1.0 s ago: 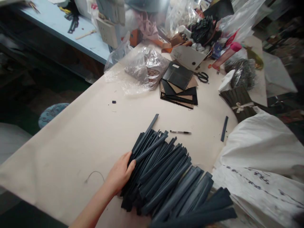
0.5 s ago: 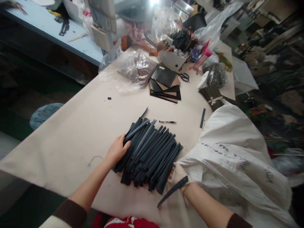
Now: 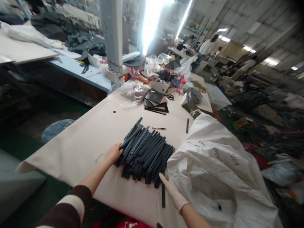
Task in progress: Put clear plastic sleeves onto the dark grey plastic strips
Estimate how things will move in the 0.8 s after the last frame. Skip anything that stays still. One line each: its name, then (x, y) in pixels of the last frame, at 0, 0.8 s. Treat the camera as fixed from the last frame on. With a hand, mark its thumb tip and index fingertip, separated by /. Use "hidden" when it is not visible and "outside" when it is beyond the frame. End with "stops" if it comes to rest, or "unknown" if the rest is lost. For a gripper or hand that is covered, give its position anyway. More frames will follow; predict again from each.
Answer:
left hand: (123, 149)/(122, 144) (135, 136)/(132, 135)
right hand: (162, 174)/(163, 170) (159, 151)/(161, 152)

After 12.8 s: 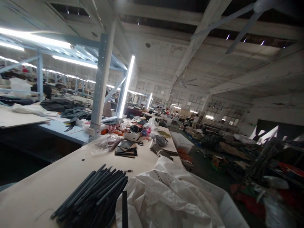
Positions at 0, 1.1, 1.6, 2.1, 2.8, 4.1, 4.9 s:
pile of dark grey strips: (93, 196) (93, 196) (93, 196) (93, 196) (93, 196) (93, 196) (99, 197)
large white woven sack: (169, 199) (169, 199) (169, 199) (169, 199) (183, 215) (177, 206) (173, 211)

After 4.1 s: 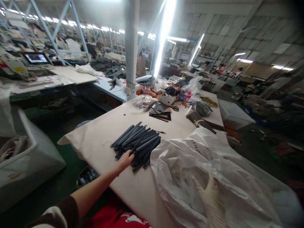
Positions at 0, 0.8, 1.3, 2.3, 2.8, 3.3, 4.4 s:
pile of dark grey strips: (137, 144) (136, 145) (134, 143) (115, 135) stops
large white woven sack: (214, 181) (204, 178) stops
left hand: (133, 154)/(134, 154) (127, 128)/(125, 127) (129, 129)/(127, 129) (108, 125)/(107, 126) (105, 121)/(103, 124) unknown
right hand: (193, 175)/(207, 170) (141, 148)/(145, 151) (143, 137)/(149, 143) (128, 144)/(132, 145) (131, 157)/(133, 156) (150, 163)/(151, 159) (175, 191)/(174, 193)

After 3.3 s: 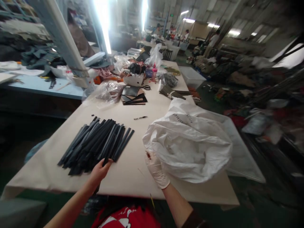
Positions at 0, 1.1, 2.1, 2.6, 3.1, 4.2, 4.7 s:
dark grey plastic strip: hidden (177, 150) (171, 136) (179, 142) (184, 184) (170, 174) (136, 161)
dark grey plastic strip: hidden (179, 155) (175, 140) (183, 146) (189, 189) (162, 181) (133, 163)
clear plastic sleeve: hidden hidden hidden hidden (186, 158) (171, 167) (136, 157)
right hand: (147, 156)/(146, 152) (181, 171)/(179, 173) (210, 150)/(205, 142) (179, 178)/(178, 182) (192, 154)/(185, 160) (173, 169)/(162, 171) (186, 157)/(185, 156)

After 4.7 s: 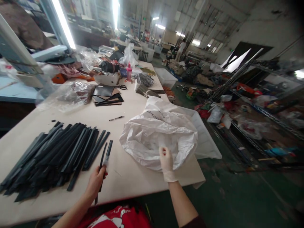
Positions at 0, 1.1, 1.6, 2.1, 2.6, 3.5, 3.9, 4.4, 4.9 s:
dark grey plastic strip: (105, 165) (117, 155) stops
dark grey plastic strip: (101, 167) (137, 180) (139, 177) (142, 173) (110, 160) (111, 156) stops
dark grey plastic strip: (99, 149) (99, 149) (99, 149) (99, 149) (99, 149) (99, 149) (97, 148) (118, 154) (131, 162)
dark grey plastic strip: (95, 148) (95, 148) (95, 148) (95, 148) (95, 148) (95, 148) (93, 147) (114, 151) (124, 161)
clear plastic sleeve: (106, 160) (117, 156) (117, 156) (117, 156) (117, 156) (117, 156) (117, 156) hidden hidden
clear plastic sleeve: (163, 142) (150, 152) (145, 160) (142, 163) (110, 160) (115, 158) stops
clear plastic sleeve: hidden hidden hidden hidden hidden (138, 170) (137, 162) (140, 142) (149, 148)
left hand: (108, 165)/(107, 170) (133, 183)/(135, 186) (136, 180)/(136, 182) (130, 179)/(126, 189) (113, 163)/(112, 170) unknown
right hand: (156, 150)/(157, 149) (153, 148)/(152, 154) (144, 167)/(144, 172) (144, 163)/(134, 164) (141, 154)/(140, 153) (130, 179)/(132, 182) (137, 160)/(138, 159) (141, 140)/(140, 144) (127, 172)/(127, 175)

